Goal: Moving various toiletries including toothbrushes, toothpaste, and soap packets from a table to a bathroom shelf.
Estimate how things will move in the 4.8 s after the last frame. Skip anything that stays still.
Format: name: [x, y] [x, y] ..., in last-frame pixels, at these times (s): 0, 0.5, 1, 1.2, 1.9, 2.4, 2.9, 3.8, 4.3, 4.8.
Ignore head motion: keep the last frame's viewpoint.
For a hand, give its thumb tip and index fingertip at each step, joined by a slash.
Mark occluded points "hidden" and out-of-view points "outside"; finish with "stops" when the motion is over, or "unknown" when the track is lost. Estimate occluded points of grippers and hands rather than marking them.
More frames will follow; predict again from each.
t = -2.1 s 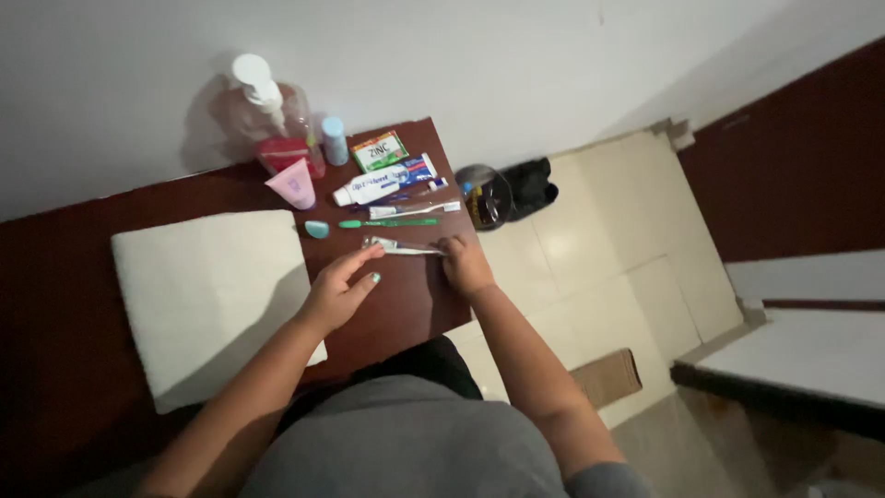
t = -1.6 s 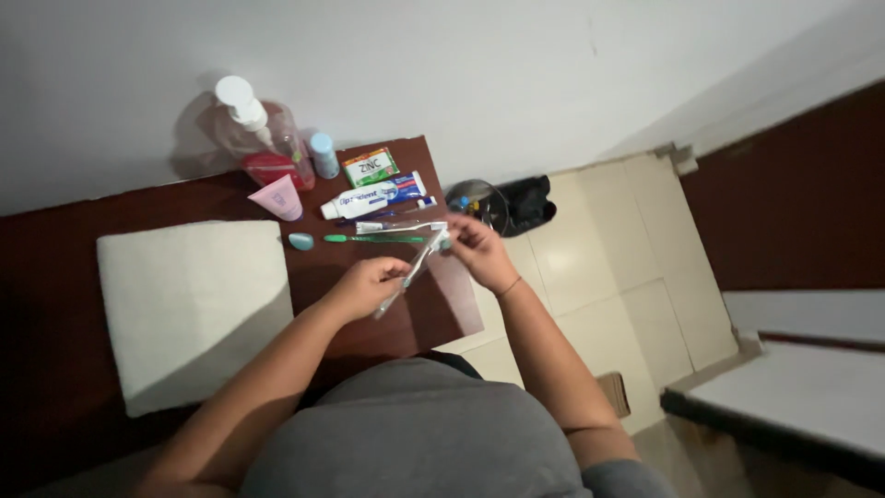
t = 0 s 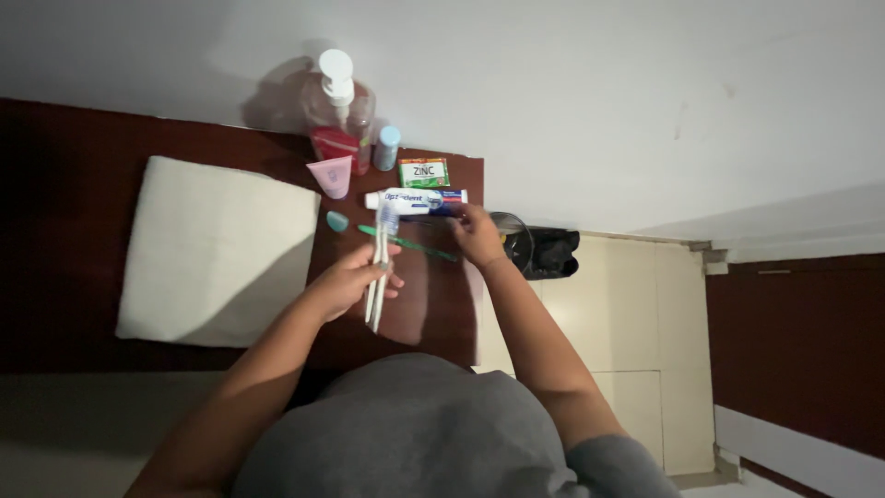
white toothbrush: [375, 263] [347, 257] [381, 248] [394, 267] [338, 260] [414, 285] [526, 365] outside outside outside
white toothbrush: [383, 271] [357, 259] [387, 250] [402, 272] [351, 261] [426, 289] [528, 370] outside outside outside
dark blue toothbrush: [419, 220] [421, 234] [428, 269] [412, 274] [359, 257] [440, 299] [555, 399] outside outside outside
green toothbrush: [409, 243] [409, 243] [409, 243] [409, 243] [413, 246] [458, 294] [544, 384] outside outside outside
left hand: [386, 266]/[399, 252] [361, 261]/[368, 238] [398, 258]/[404, 235] [412, 284]/[420, 258] [366, 259]/[367, 234] [436, 304]/[450, 280] [528, 388]/[544, 375] outside outside outside
right hand: [451, 220]/[455, 208] [463, 244]/[459, 228] [464, 231]/[456, 217] [440, 214]/[438, 175] [417, 268]/[417, 265] [442, 314]/[449, 313] [509, 399]/[526, 402] outside outside outside

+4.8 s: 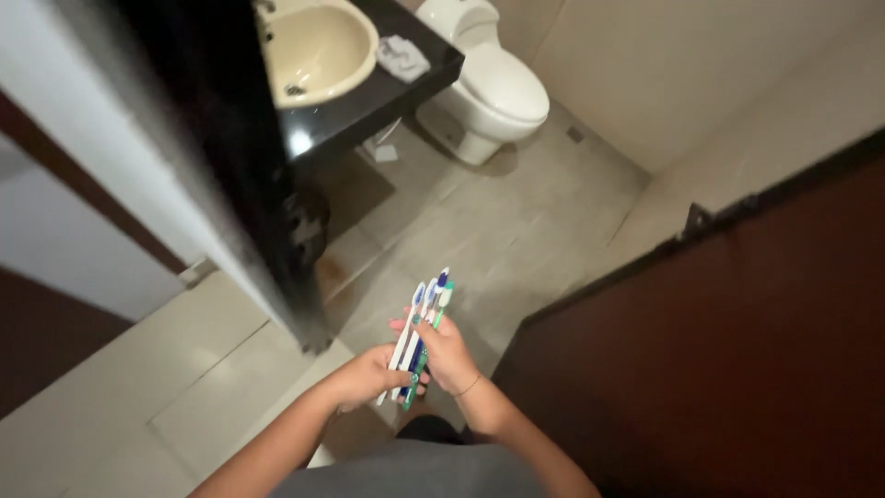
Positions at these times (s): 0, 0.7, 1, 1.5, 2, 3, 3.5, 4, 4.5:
white toothbrush: [401, 342] [465, 127] [427, 60] outside outside outside stops
white toothbrush: [413, 339] [469, 143] [432, 86] [376, 16] outside outside outside outside outside
dark blue toothbrush: [426, 333] [476, 141] [440, 82] [382, 13] outside outside outside outside outside
green toothbrush: [429, 346] [473, 156] [438, 98] [380, 30] outside outside outside outside outside
left hand: [411, 380]/[423, 367] [441, 157]/[445, 150] [404, 81]/[406, 76] [332, 6]/[333, 1] outside outside outside outside outside
right hand: [419, 318]/[407, 309] [471, 130]/[466, 126] [434, 70]/[428, 69] [373, 1]/[366, 2] outside outside outside outside outside

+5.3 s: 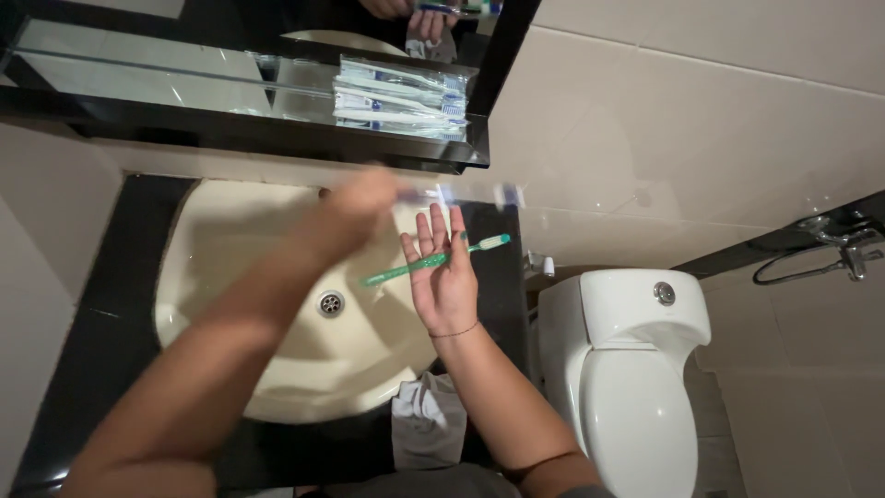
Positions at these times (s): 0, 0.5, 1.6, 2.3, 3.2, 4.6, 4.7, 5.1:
dark blue toothbrush: [449, 196] [406, 129] [413, 129] [349, 114] [401, 125] stops
green toothbrush: [436, 260] [453, 278] [465, 291] [467, 293] [460, 299] [408, 131] stops
left hand: [394, 205]/[411, 195] [357, 131]/[368, 119] [374, 124]/[373, 120] [298, 112]/[297, 104] [367, 129]/[370, 116] [379, 133]/[385, 129] [379, 132]/[387, 128] [375, 138]/[377, 125]
right hand: [462, 232]/[453, 207] [477, 252]/[469, 234] [490, 265]/[482, 252] [490, 275]/[484, 273] [487, 285]/[482, 285] [480, 292]/[482, 265] [485, 299]/[486, 271] [498, 307]/[499, 279]

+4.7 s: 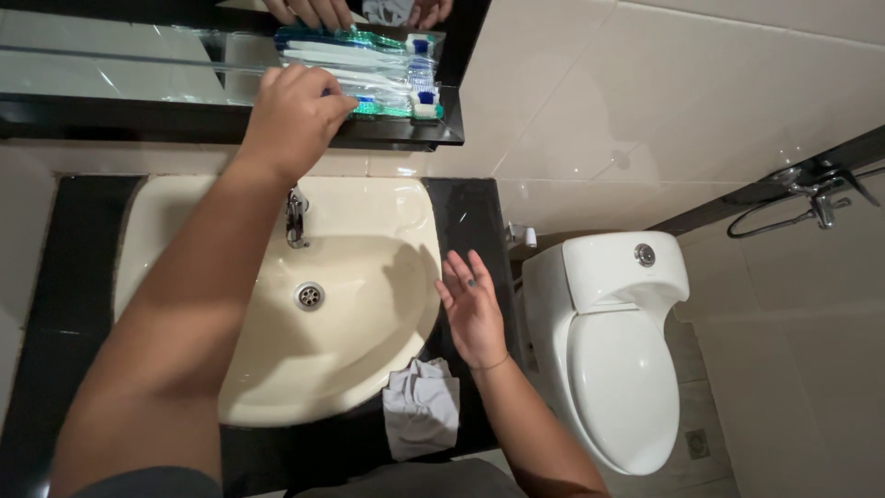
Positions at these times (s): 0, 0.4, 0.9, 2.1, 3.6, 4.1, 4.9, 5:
green toothbrush: [376, 111] [376, 109] [355, 111] hidden hidden hidden hidden hidden
left hand: [344, 113]/[352, 109] [340, 120]/[341, 106] [311, 261]/[295, 222] outside unknown
right hand: [473, 282]/[471, 252] [486, 289]/[485, 259] [481, 296]/[477, 255] outside unknown

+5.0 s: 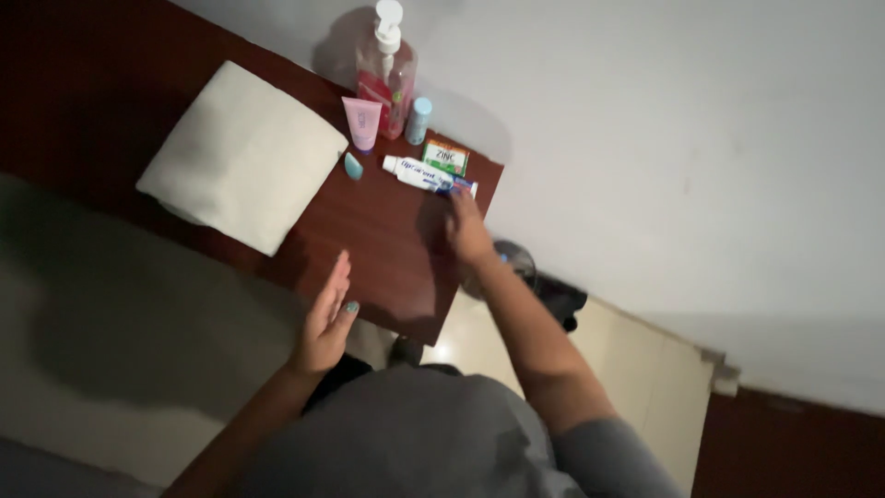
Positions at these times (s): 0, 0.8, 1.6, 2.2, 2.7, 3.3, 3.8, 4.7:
white and blue toothpaste tube: [429, 177] [424, 209] outside outside outside outside outside outside
left hand: [353, 303]/[342, 259] [349, 248]/[360, 232] outside outside outside outside outside outside
right hand: [449, 217]/[453, 189] [427, 247]/[448, 231] outside outside outside outside outside outside

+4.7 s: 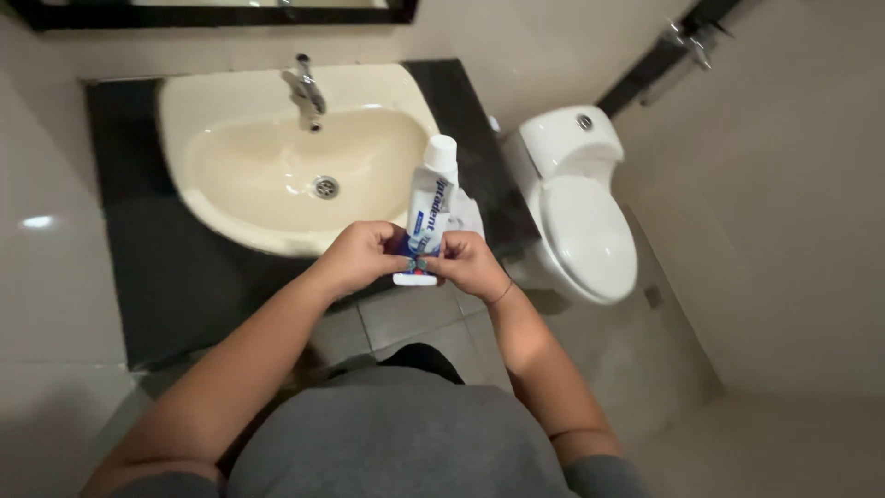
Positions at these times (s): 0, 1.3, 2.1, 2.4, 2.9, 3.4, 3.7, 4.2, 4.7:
white and blue toothpaste tube: [430, 212] [379, 136] [346, 134] [339, 147] [334, 168] [347, 134] [358, 144] [344, 153] [348, 156]
left hand: [408, 264]/[411, 250] [385, 162]/[382, 153] [353, 162]/[350, 153] [340, 139]/[327, 116] [324, 116]/[325, 113] [353, 173]/[352, 154] [349, 173]/[346, 161] [346, 184]/[341, 182] [348, 176]/[343, 172]
right hand: [424, 261]/[432, 265] [390, 164]/[393, 165] [367, 150]/[367, 148] [359, 166]/[367, 167] [354, 185]/[361, 184] [367, 156]/[362, 147] [366, 166]/[361, 158] [364, 174]/[363, 180] [362, 177]/[359, 182]

